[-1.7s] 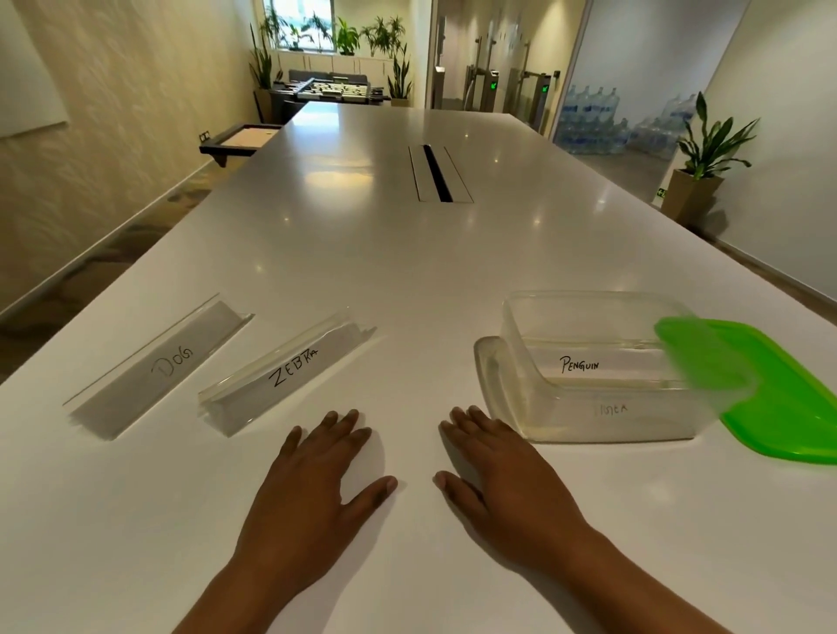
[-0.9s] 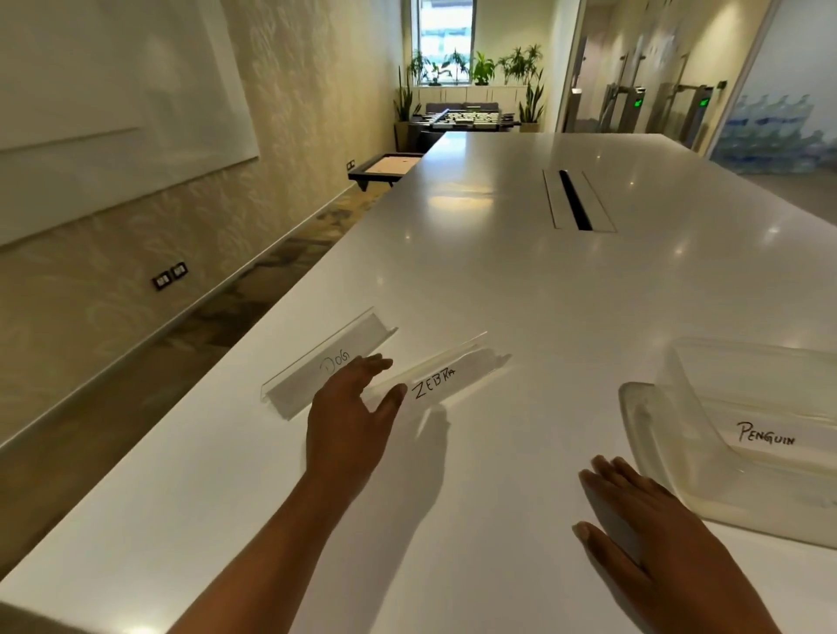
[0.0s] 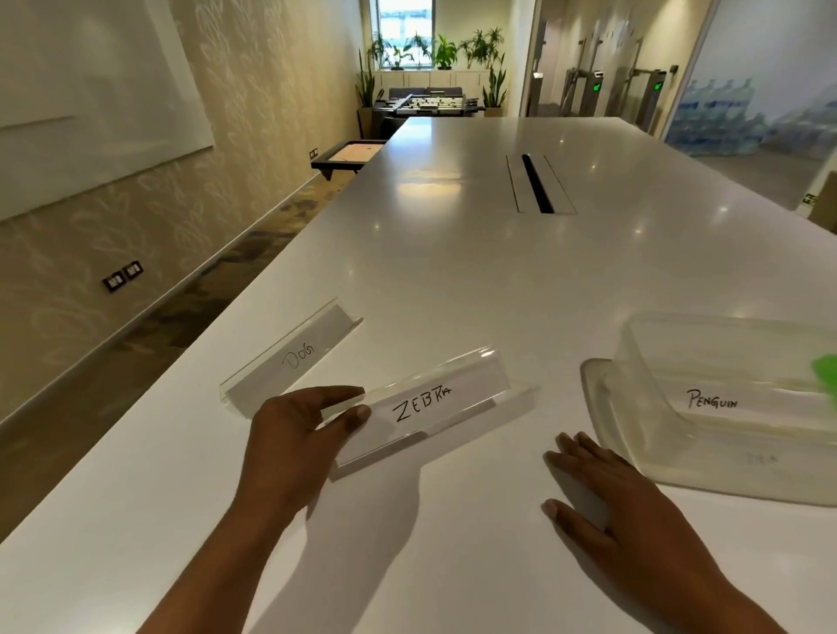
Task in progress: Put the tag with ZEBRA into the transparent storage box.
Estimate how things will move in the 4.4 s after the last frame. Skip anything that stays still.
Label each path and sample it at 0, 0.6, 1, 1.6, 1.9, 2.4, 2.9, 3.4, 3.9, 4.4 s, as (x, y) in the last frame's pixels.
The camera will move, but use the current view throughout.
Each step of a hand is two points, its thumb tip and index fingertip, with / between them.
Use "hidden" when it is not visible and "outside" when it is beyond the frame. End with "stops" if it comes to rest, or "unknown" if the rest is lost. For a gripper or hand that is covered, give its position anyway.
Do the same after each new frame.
ZEBRA name tag in clear holder: (416, 408) (514, 453) (544, 459) (569, 429) (576, 428) (575, 428) (566, 431) (609, 495) (683, 541) (739, 421)
left hand: (362, 408)/(362, 390) (439, 467)/(427, 416) (447, 460)/(452, 413) (483, 493)/(448, 366) (486, 483)/(451, 366) (496, 486)/(458, 367) (484, 494)/(449, 373) (545, 542)/(527, 414) (628, 592)/(617, 454) (550, 453)/(506, 354)
right hand: (542, 508)/(536, 447) (646, 496)/(633, 391) (696, 498)/(672, 414) (724, 475)/(703, 411) (769, 490)/(696, 402) (747, 478)/(690, 399) (751, 493)/(680, 401) (718, 451)/(681, 397) (727, 536)/(684, 481) (802, 428)/(749, 378)

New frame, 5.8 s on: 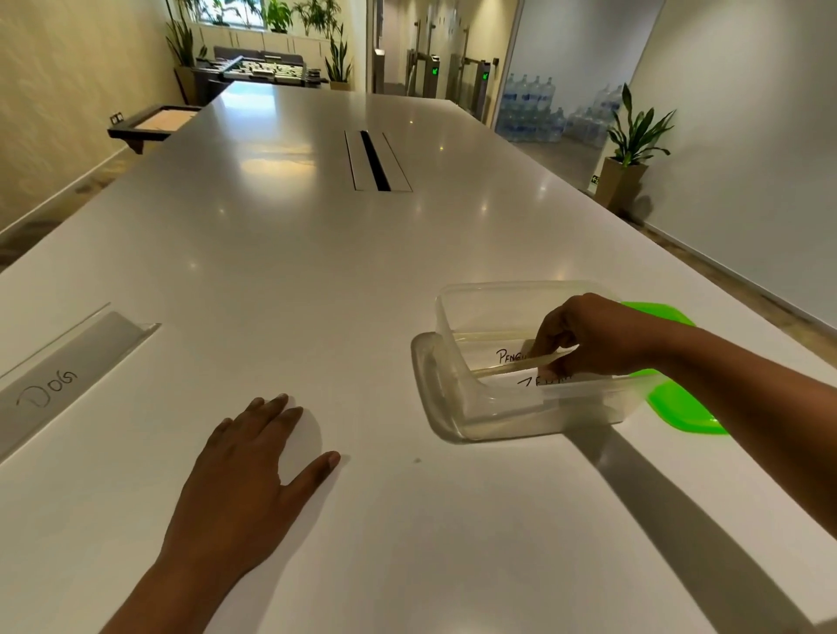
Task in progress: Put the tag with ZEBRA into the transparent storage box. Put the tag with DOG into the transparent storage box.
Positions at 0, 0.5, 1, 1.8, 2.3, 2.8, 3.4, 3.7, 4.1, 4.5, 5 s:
DOG name tag in clear holder: (55, 384) (55, 384) (55, 384) (55, 384) (55, 384) (49, 388) (105, 397) (178, 432) (315, 492) (357, 492) (385, 455)
left hand: (330, 455)/(295, 405) (331, 454)/(296, 405) (334, 451)/(297, 406) (319, 480)/(297, 408) (54, 444)/(24, 394) outside outside (35, 496)/(53, 449) (165, 543)/(180, 488) (208, 528)/(222, 469) (261, 560)/(224, 409)
right hand: (546, 376)/(535, 364) (538, 378)/(534, 365) (510, 338)/(503, 324) (362, 488)/(369, 412) (346, 497)/(365, 432) (346, 493)/(372, 437) (354, 499)/(360, 423) (371, 507)/(366, 424) (426, 516)/(436, 405) (474, 540)/(464, 437) (514, 504)/(499, 410)

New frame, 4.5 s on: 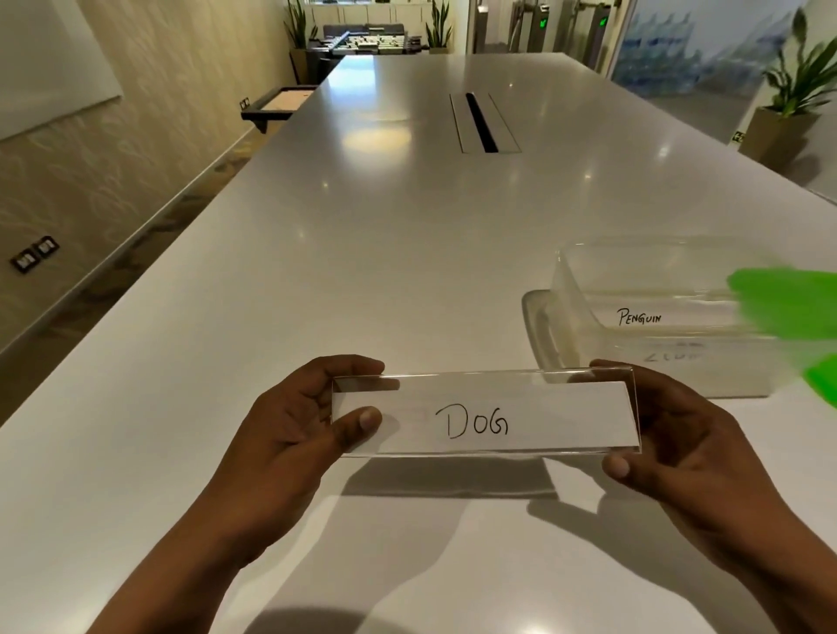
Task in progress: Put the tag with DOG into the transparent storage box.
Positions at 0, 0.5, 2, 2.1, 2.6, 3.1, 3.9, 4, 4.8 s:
DOG name tag in clear holder: (484, 414) (514, 383) (517, 375) (534, 391) (605, 434) (612, 416) (686, 270) (692, 258) (657, 287)
left hand: (374, 414)/(383, 370) (426, 436)/(388, 319) (435, 425)/(397, 310) (465, 444)/(429, 328) (539, 476)/(518, 356) (578, 470)/(537, 344) (465, 395)/(436, 332) (455, 403)/(425, 344) (455, 400)/(425, 348)
right hand: (604, 466)/(597, 373) (653, 437)/(637, 349) (719, 385)/(644, 306) (691, 379)/(651, 301) (638, 433)/(596, 366) (644, 446)/(608, 361) (713, 322)/(682, 226) (709, 304)/(690, 218) (665, 318)/(649, 263)

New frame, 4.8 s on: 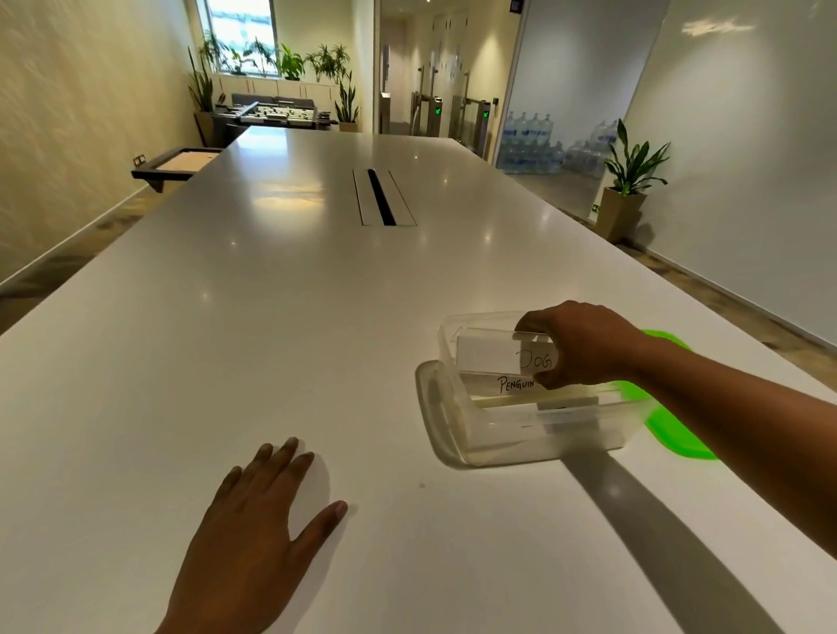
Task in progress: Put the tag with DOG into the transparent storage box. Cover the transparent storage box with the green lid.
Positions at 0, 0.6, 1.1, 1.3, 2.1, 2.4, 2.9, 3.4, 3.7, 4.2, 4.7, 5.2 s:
DOG name tag in clear holder: (526, 356) (518, 366) (526, 374) stops
green plastic lid: (675, 409) (675, 409) (675, 409) (675, 409) (675, 409) (675, 409) (675, 409) (675, 409) (675, 409) (675, 409) (688, 370) (622, 237)
left hand: (339, 497)/(312, 437) (336, 502)/(311, 436) (336, 503)/(313, 435) (337, 504)/(312, 437) (336, 500)/(310, 442) (332, 503)/(307, 442) (335, 508)/(308, 450) (349, 497)/(309, 454) (405, 461)/(383, 423) (427, 455)/(391, 417) (425, 457)/(391, 417) (439, 336)/(404, 296)
right hand: (535, 385)/(518, 334) (524, 390)/(505, 345) (526, 375)/(508, 341) (520, 359)/(510, 331) (387, 546)/(388, 470) (381, 545)/(388, 471) (394, 541)/(401, 469) (637, 511)/(629, 496) (644, 506)/(636, 483) (674, 459)/(679, 436) (685, 425)/(689, 422) (693, 278)/(692, 277)

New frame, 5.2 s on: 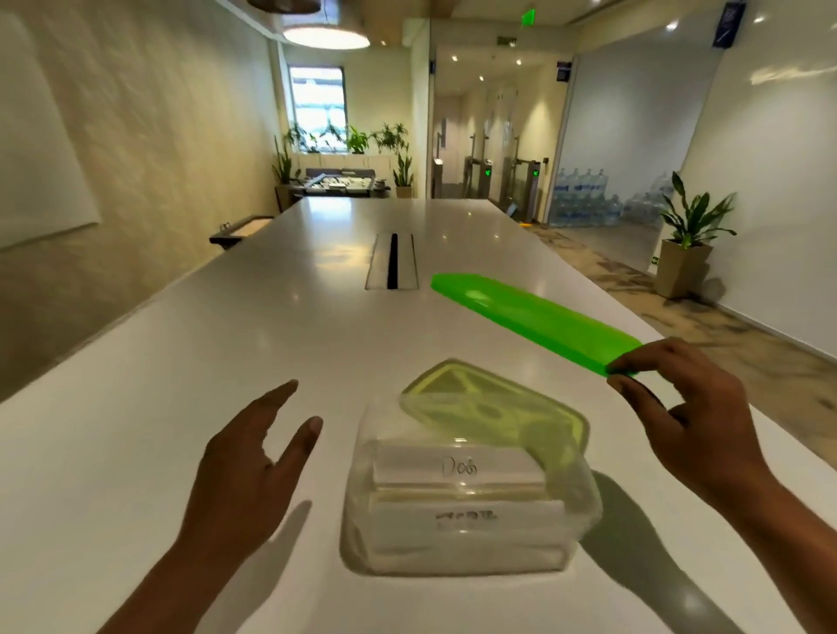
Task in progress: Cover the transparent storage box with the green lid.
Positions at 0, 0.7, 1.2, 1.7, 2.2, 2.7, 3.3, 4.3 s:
green plastic lid: (536, 322) (460, 383) (479, 423) (473, 446) (474, 445) (475, 443) (474, 444) (469, 452)
left hand: (315, 425)/(300, 378) (318, 348)/(332, 351) (366, 388)/(360, 427) (366, 409)/(360, 441) (359, 410)/(361, 446) (363, 408)/(374, 429) (365, 406)/(367, 400) (367, 471)/(366, 537)
right hand: (612, 372)/(611, 371) (602, 314)/(594, 314) (561, 392)/(565, 368) (548, 424)/(553, 398) (553, 421)/(545, 427) (549, 422)/(543, 441) (541, 404)/(537, 406) (563, 478)/(574, 508)

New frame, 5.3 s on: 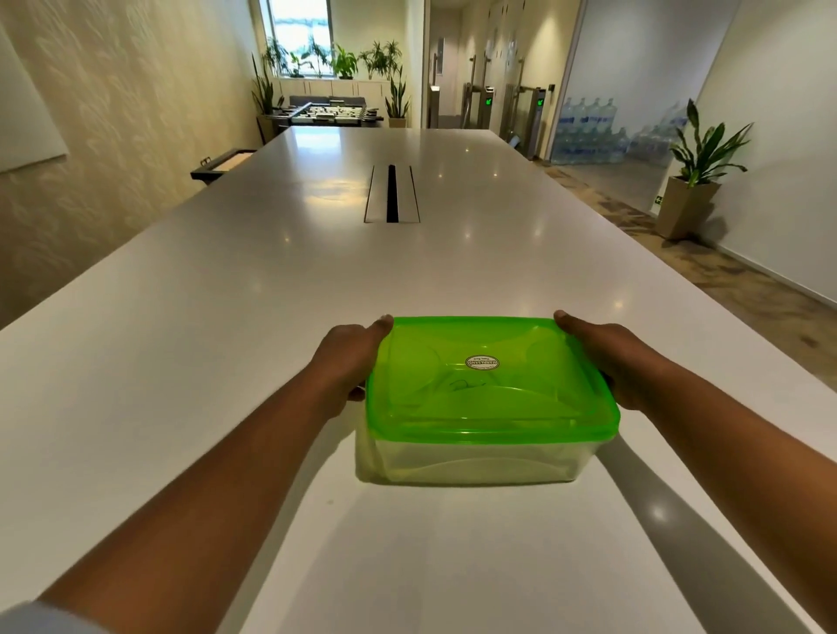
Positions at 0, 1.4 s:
left hand: (389, 311)/(385, 345) (355, 387)/(354, 450)
right hand: (552, 311)/(549, 339) (605, 395)/(602, 413)

